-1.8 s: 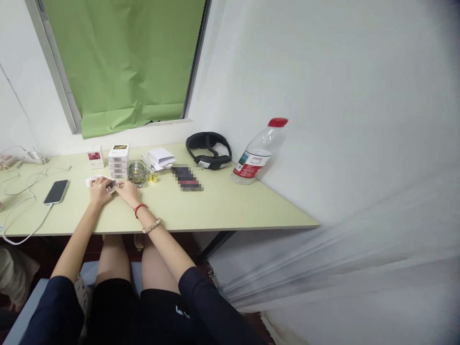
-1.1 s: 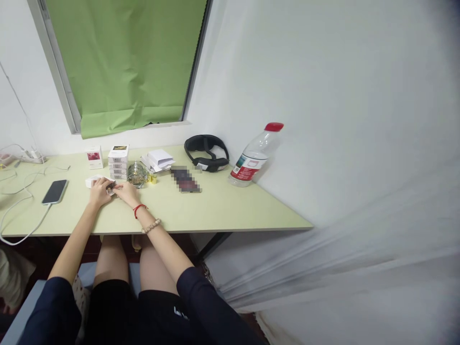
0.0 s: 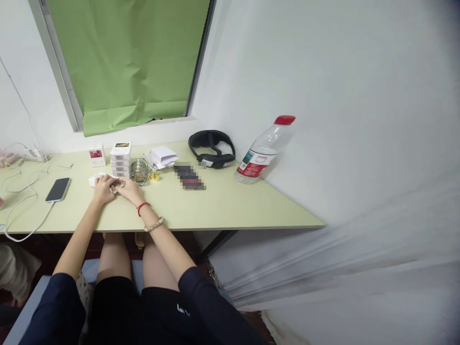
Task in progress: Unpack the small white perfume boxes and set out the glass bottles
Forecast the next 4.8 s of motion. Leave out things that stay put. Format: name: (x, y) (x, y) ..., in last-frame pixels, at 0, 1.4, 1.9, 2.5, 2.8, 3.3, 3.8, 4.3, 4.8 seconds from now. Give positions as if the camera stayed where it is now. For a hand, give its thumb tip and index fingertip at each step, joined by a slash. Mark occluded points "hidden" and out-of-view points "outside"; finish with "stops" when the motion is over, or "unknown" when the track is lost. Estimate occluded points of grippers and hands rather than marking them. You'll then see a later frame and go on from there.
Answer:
tiny yellow perfume bottle: hidden (116, 183) (122, 170) (156, 165) (151, 170) (150, 176) stops
right hand: (115, 188)/(117, 182) (114, 185)/(117, 185) (122, 169)/(123, 171) (155, 162)/(153, 161) (149, 168)/(149, 168) (149, 180)/(148, 176) (150, 176)/(148, 172) (157, 170)/(157, 166) (155, 168)/(148, 174)

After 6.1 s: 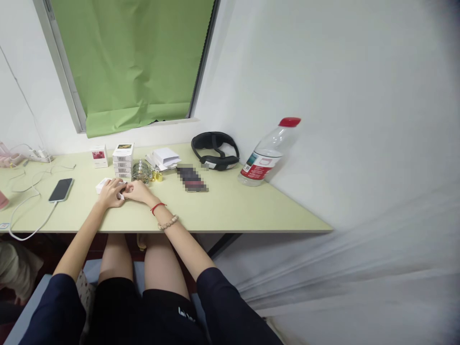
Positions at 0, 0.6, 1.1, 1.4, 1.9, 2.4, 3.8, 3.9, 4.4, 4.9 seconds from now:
left hand: (122, 198)/(127, 187) (123, 196)/(124, 183) (122, 195)/(121, 183) (120, 194)/(120, 183) (122, 195)/(123, 184) (123, 193)/(124, 185) (120, 188)/(117, 183) (120, 187)/(116, 183) stops
right hand: (124, 195)/(127, 195) (127, 190)/(130, 191) (131, 186)/(135, 189) (131, 185)/(136, 187) (131, 178)/(136, 186) (129, 179)/(138, 186) (124, 186)/(123, 178) (123, 185)/(124, 179) (120, 187)/(125, 181) (123, 179)/(130, 176)

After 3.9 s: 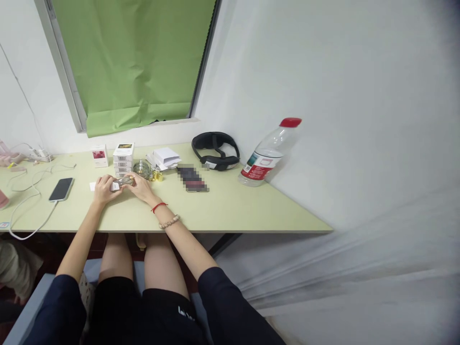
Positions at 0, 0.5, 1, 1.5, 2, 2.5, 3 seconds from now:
small white perfume box: (107, 186) (107, 185) (106, 187) (102, 184) (98, 186) (94, 186) (92, 185)
left hand: (120, 187)/(116, 183) (122, 187)/(115, 183) (121, 187)/(114, 185) (116, 183)/(113, 181) (113, 183)/(113, 183) (111, 186)/(112, 185) (110, 186)/(112, 183)
right hand: (124, 184)/(124, 178) (121, 186)/(125, 180) (123, 179)/(130, 175) (123, 182)/(132, 181) (124, 182)/(130, 180) (129, 178)/(130, 180) (131, 178)/(131, 178)

